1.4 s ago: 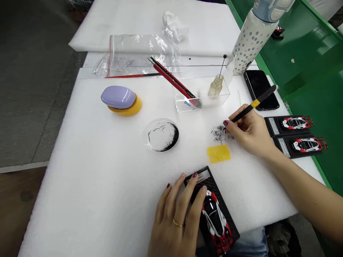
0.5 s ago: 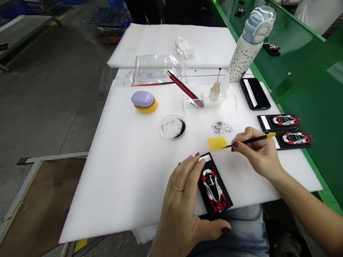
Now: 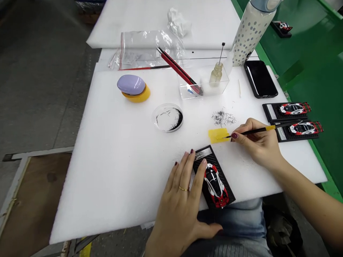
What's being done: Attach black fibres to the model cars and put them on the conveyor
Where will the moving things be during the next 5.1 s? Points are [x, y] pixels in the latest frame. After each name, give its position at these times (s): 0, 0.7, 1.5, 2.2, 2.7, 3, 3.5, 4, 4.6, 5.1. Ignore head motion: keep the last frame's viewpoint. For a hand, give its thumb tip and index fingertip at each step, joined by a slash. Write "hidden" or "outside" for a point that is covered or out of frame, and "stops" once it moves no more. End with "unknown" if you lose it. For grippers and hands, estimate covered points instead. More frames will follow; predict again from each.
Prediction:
black tweezers with yellow band: [255, 131] [269, 156] [254, 158] [254, 159] [254, 159] [254, 159] [255, 158] [292, 201] outside [341, 153]
red and white model car on black base: [213, 179] [214, 185] [211, 182] [212, 182] [213, 182] [213, 182] [213, 183] [235, 179] outside outside
left hand: [224, 222]/[205, 161] [224, 226]/[187, 158] [223, 216]/[183, 156] [213, 210]/[183, 156] [213, 209]/[184, 157] [214, 206]/[185, 156] [229, 225]/[183, 156] [276, 204]/[219, 157] unknown
right hand: [229, 135]/[237, 137] [244, 156]/[252, 161] [230, 163]/[236, 166] [230, 165]/[237, 169] [231, 164]/[238, 169] [231, 165]/[237, 169] [234, 163]/[240, 166] [248, 185]/[258, 182] outside [322, 144]/[334, 151]

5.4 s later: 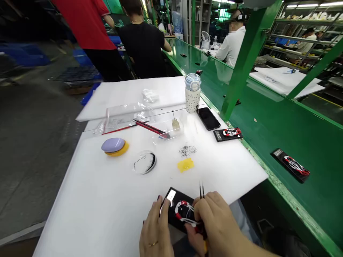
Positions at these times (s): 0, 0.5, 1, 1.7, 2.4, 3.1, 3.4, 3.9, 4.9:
black tweezers with yellow band: [204, 218] [200, 119] [204, 132] [212, 154] [212, 154] [196, 113] [197, 113] [210, 116] hidden
small white glue bottle: hidden hidden hidden [203, 155] [204, 155] [189, 113] [182, 117] stops
left hand: [189, 224]/[166, 198] [183, 232]/[165, 196] [174, 226]/[169, 195] [178, 240]/[169, 197] [178, 240]/[168, 198] [183, 230]/[168, 197] [171, 222]/[168, 196] [179, 237]/[168, 196] [185, 239]/[170, 195]
right hand: [198, 217]/[199, 222] [191, 117]/[190, 116] unknown

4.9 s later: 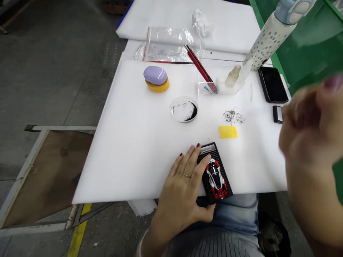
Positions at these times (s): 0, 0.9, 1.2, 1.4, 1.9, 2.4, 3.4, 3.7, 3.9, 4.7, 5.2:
black tweezers with yellow band: hidden [342, 106] [272, 57] [301, 96] [232, 116] [234, 113] [269, 134] [281, 140] [271, 164] [262, 170] [262, 171]
red and white model car on black base: [215, 174] [216, 181] [217, 181] [216, 182] [216, 181] [216, 180] [215, 180] [219, 183] [223, 180] stops
thin needle applicator with dark knob: hidden [264, 95] [248, 57] [245, 62] stops
left hand: [208, 197]/[208, 156] [219, 200]/[210, 160] [220, 203]/[211, 163] [220, 203]/[212, 162] [220, 202]/[211, 162] [222, 202]/[211, 163] [218, 198]/[211, 163] [227, 216]/[207, 162] [231, 228]/[210, 158] [213, 181]/[211, 156] [217, 187]/[210, 156]
right hand: [279, 80]/[267, 96] [304, 70]/[297, 92] [248, 34]/[259, 54] [276, 63]/[246, 82] [212, 126]/[218, 129] [213, 122]/[221, 125] [240, 132]/[250, 134] [260, 137]/[265, 143] [260, 158]/[264, 169] [248, 168]/[252, 175] [247, 168]/[251, 175]

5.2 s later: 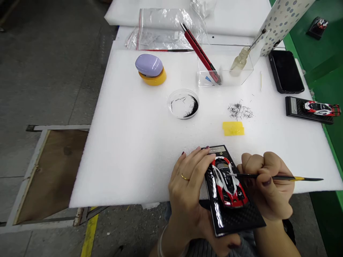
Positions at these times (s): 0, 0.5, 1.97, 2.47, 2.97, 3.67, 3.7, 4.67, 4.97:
black tweezers with yellow band: [280, 178] [280, 178] outside outside outside outside outside [298, 82] [286, 63]
red and white model car on black base: [230, 187] [230, 187] outside outside outside outside outside outside hidden
red and white model car on black base: [318, 27] [318, 27] [318, 27] hidden [211, 173] [220, 176] [221, 176] [221, 178] [223, 181]
thin needle applicator with dark knob: [257, 39] [257, 39] [257, 39] [257, 39] [257, 39] [262, 149] [262, 155] [263, 64] [263, 36]
right hand: [260, 174]/[264, 181] [259, 173]/[264, 182] outside outside unknown

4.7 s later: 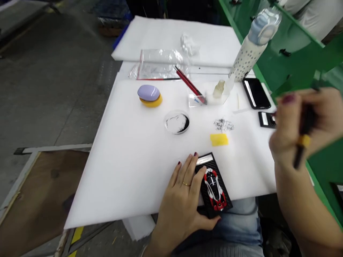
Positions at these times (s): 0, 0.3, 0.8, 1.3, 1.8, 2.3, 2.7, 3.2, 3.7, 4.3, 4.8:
black tweezers with yellow band: [255, 104] [246, 91] [262, 120] [258, 104] [256, 104] [264, 137] [258, 140] [265, 150] [251, 162] stops
red and white model car on black base: [214, 185] [215, 188] [218, 189] [215, 190] [214, 191] [219, 189] [219, 191] [221, 189] [224, 192] [226, 194] [227, 195]
thin needle applicator with dark knob: [232, 91] [230, 74] [221, 73] stops
left hand: [215, 212]/[205, 168] [217, 212]/[206, 168] [224, 215]/[204, 164] [199, 177]/[206, 161] [198, 176]/[206, 162] [218, 194]/[211, 157] [215, 190]/[211, 158] [211, 185]/[206, 161] [204, 173]/[206, 161] [209, 177]/[206, 161] [214, 182]/[206, 160]

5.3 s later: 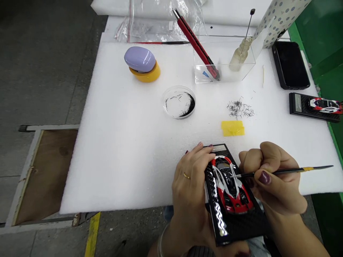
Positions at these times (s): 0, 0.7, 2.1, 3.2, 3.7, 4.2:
black tweezers with yellow band: [284, 171] [285, 172] [342, 185] outside outside outside
red and white model car on black base: [233, 190] [233, 190] [239, 184] outside stops
red and white model car on black base: hidden hidden hidden outside [334, 174] [207, 181]
left hand: [216, 173]/[216, 156] [218, 175]/[216, 157] outside/[225, 160] unknown
right hand: [256, 174]/[272, 180] [253, 174]/[269, 179] [315, 170]/[294, 175] outside [326, 202]/outside [325, 136]/[287, 139]

